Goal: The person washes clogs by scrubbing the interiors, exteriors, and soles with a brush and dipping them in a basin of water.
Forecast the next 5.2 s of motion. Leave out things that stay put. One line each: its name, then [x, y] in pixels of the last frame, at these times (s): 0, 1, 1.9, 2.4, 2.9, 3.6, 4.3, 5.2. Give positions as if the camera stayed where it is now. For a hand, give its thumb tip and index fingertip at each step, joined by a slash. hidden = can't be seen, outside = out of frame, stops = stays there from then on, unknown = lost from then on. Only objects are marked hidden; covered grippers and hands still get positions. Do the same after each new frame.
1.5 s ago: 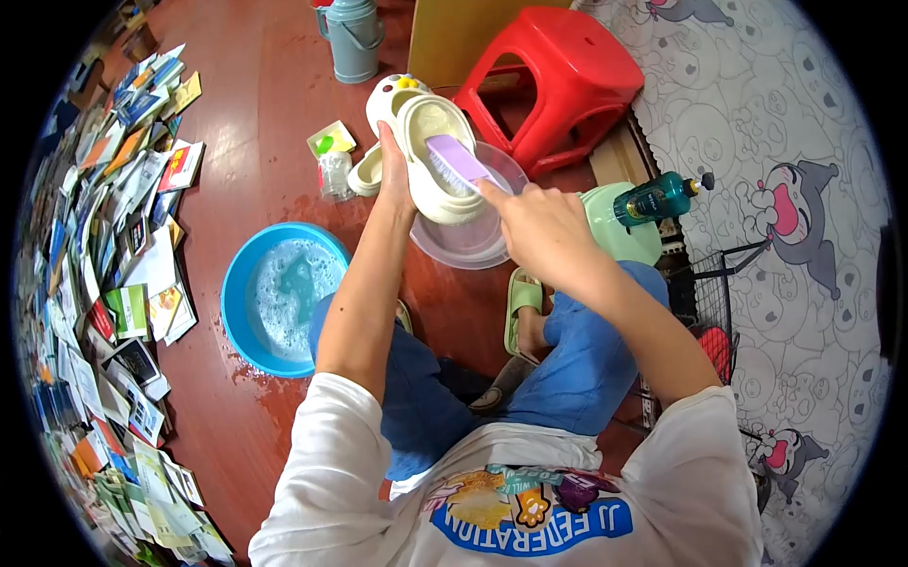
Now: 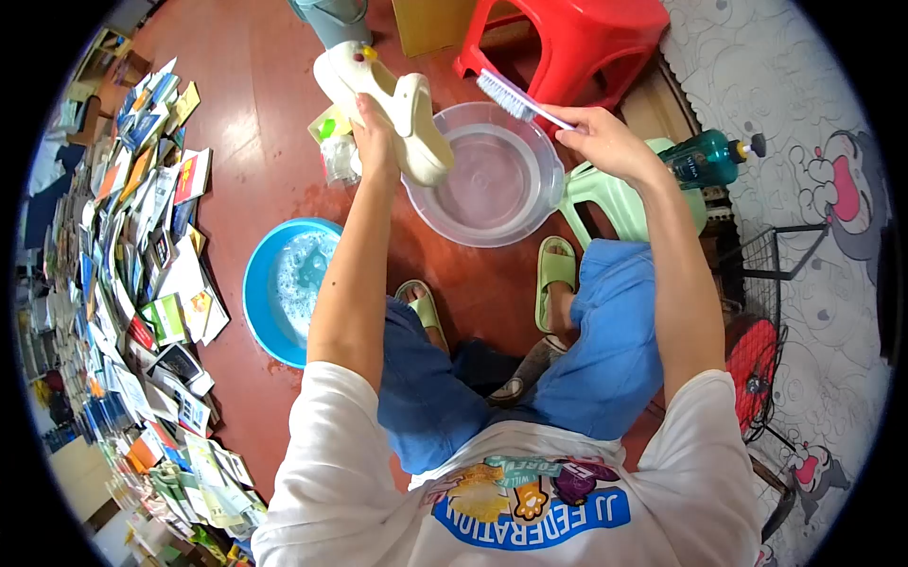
cream clog with yellow heart charm: [384, 111] [456, 89] [455, 185] [448, 225] [446, 227] [448, 223] [481, 189] [485, 167]
purple scrub brush: [525, 102] [549, 92] [506, 125] [513, 168] [478, 175] [485, 177] [516, 124] [536, 103]
left hand: [361, 95]/[368, 91] [474, 87]/[445, 76] [424, 154]/[489, 149] [412, 213]/[442, 200] [413, 210]/[441, 200] [421, 206]/[444, 198] [485, 165]/[463, 165] [513, 181]/[486, 150]
right hand: [560, 138]/[537, 113] [554, 120]/[553, 128] [514, 138]/[492, 135] [516, 196]/[519, 166] [492, 201]/[482, 184] [496, 192]/[491, 181] [542, 145]/[529, 130] [566, 126]/[553, 111]

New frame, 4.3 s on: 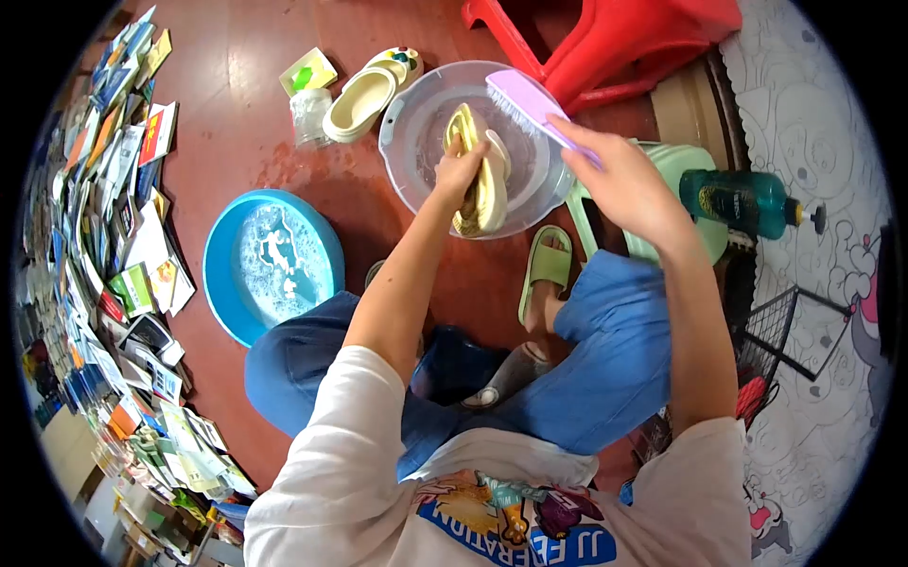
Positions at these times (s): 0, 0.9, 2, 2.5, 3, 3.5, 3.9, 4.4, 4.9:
cream clog with yellow heart charm: [475, 170] [484, 141] [481, 136] [480, 148] [486, 147] [463, 58] [479, 19] [437, 12] [410, 61]
purple scrub brush: [539, 115] [573, 92] [610, 89] [612, 85] [625, 35] [614, 34] [633, 57] [592, 146] [522, 134]
left hand: [484, 145]/[456, 137] [515, 161]/[488, 121] [528, 129]/[473, 90] [452, 70]/[508, 100] [435, 68]/[527, 83] [382, 56]/[481, 55] [362, 59]/[497, 57] [509, 68]/[477, 44] [423, 76]/[436, 76]
right hand: [571, 153]/[554, 126] [612, 138]/[596, 109] [626, 120]/[611, 96] [616, 114]/[620, 99] [613, 83]/[606, 71] [632, 94]/[609, 90] [634, 90]/[624, 106] [562, 113]/[556, 140] [509, 148]/[502, 153]

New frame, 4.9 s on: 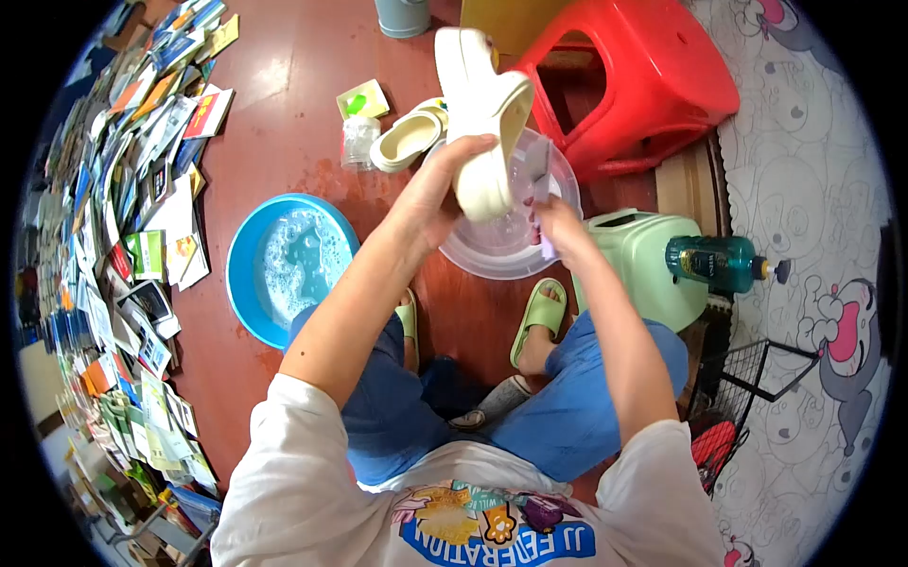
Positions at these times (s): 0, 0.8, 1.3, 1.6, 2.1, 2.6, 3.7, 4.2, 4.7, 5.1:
cream clog with yellow heart charm: [481, 122] [481, 191] [474, 198] [483, 207] [471, 208] [483, 207] [474, 225] [486, 218] [484, 214] [476, 195]
purple scrub brush: [542, 191] [521, 184] [507, 169] [521, 164] [535, 187] [536, 176] [518, 180] [531, 212] [514, 236] [524, 213]
left hand: [492, 136]/[493, 136] [476, 204]/[478, 212] [472, 223]/[461, 214] [473, 227]/[469, 221] [448, 205]/[464, 213] [449, 204]/[482, 213] [441, 222]/[469, 231] [456, 214]/[493, 225] [463, 219]/[456, 213] [465, 214]/[444, 207]
right hand: [530, 201]/[524, 204] [515, 199]/[523, 180] [502, 184]/[506, 167] [518, 174]/[523, 159] [526, 194]/[531, 185] [532, 191]/[538, 179] [517, 198]/[521, 181] [530, 204]/[534, 203] [521, 199]/[518, 208] [524, 215]/[529, 209]

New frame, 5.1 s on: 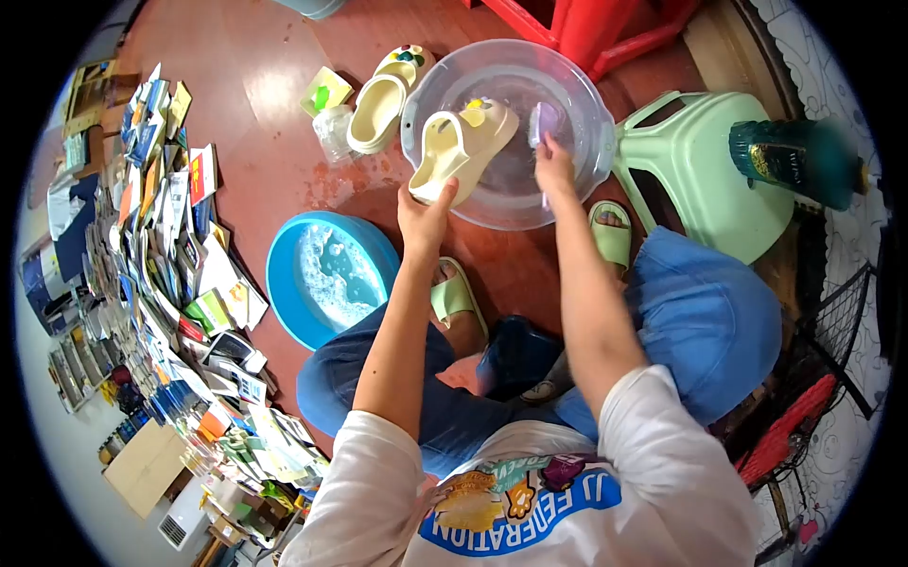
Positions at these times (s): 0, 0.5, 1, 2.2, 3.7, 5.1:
cream clog with yellow heart charm: [461, 150] [465, 151] [482, 139] [504, 115] [499, 144] [491, 124]
purple scrub brush: [543, 139] [508, 131] [548, 117] [545, 118] [539, 125] [539, 125]
left hand: [452, 180]/[433, 177] [461, 179]/[438, 173] [478, 183]/[439, 167] [512, 164]/[469, 145] [472, 159]/[439, 146] [466, 236]/[463, 205]
right hand: [543, 142]/[548, 131] [504, 148]/[515, 122] [537, 133]/[552, 113] [515, 137]/[553, 117] [489, 126]/[521, 115] [485, 141]/[544, 99]

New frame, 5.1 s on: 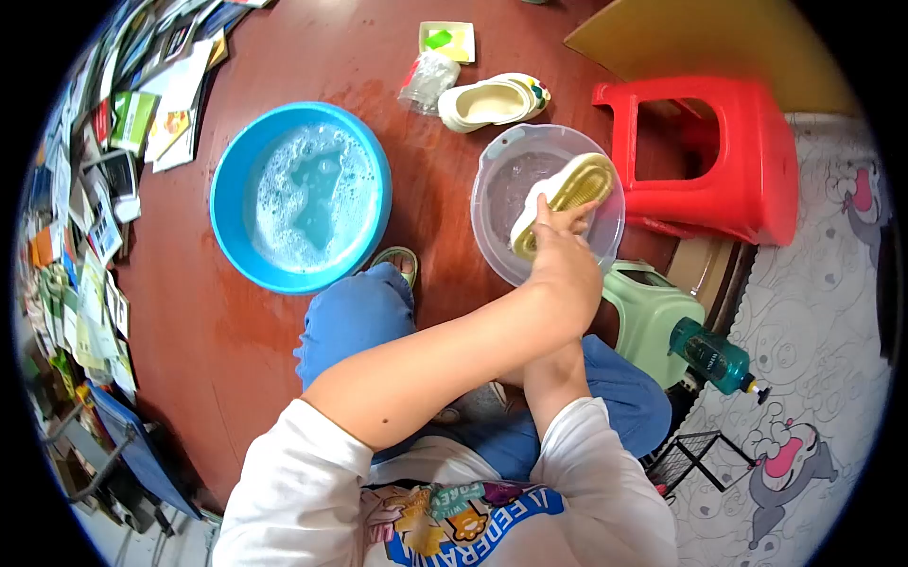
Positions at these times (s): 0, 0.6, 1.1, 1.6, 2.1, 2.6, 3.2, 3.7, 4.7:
cream clog with yellow heart charm: [562, 201] [578, 202] [537, 200] [543, 200] [563, 203] [648, 198] [734, 223] [720, 216] [735, 238]
left hand: [574, 289]/[568, 262] [576, 322]/[585, 285] [583, 302]/[584, 263] [573, 296]/[570, 261] [582, 310]/[580, 293] [615, 294]/[619, 269] [656, 233]/[651, 220] [679, 165]/[695, 178] [696, 189]/[711, 206]
right hand: [550, 209]/[605, 219] [552, 195]/[613, 197] [516, 199]/[571, 190] [526, 214]/[576, 206] [549, 188]/[608, 186] [610, 213]/[678, 217] [718, 234]/[761, 209] [696, 234]/[751, 205] [695, 272]/[709, 221]

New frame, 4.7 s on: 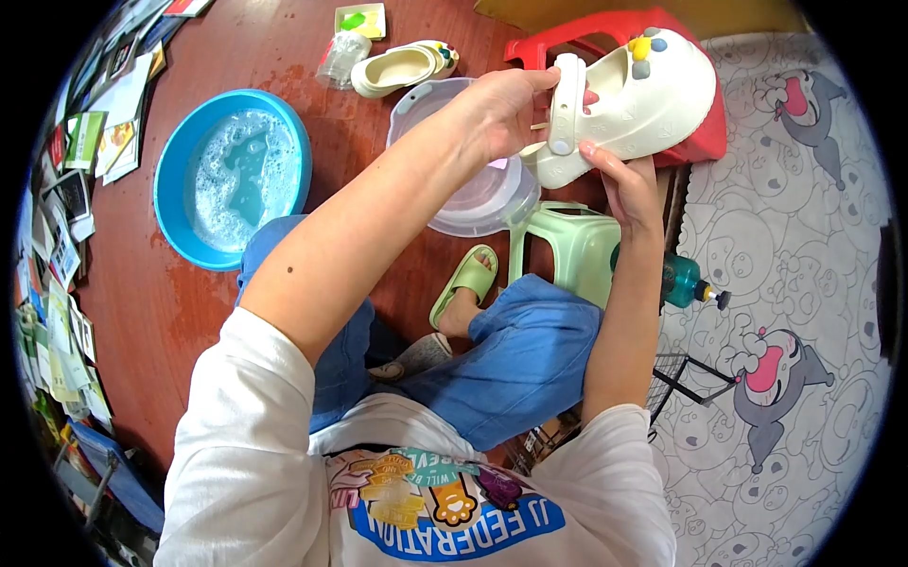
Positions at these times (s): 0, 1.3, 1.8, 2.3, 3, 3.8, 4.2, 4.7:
cream clog with yellow heart charm: [621, 108] [668, 124] [682, 137] [685, 139] [557, 122] [462, 152] [458, 148] [468, 146]
left hand: [560, 65]/[586, 82] [554, 134]/[553, 135] [572, 147]/[572, 133] [574, 147]/[571, 131] [510, 186]/[505, 162] [508, 191]/[508, 168] [502, 175]/[498, 166] [515, 203]/[518, 179]
right hand: [586, 147]/[598, 106] [637, 173]/[662, 120] [646, 198]/[673, 138] [658, 197]/[682, 138] [546, 140]/[574, 115] [437, 158]/[485, 127] [435, 155]/[483, 123] [446, 154]/[490, 119]

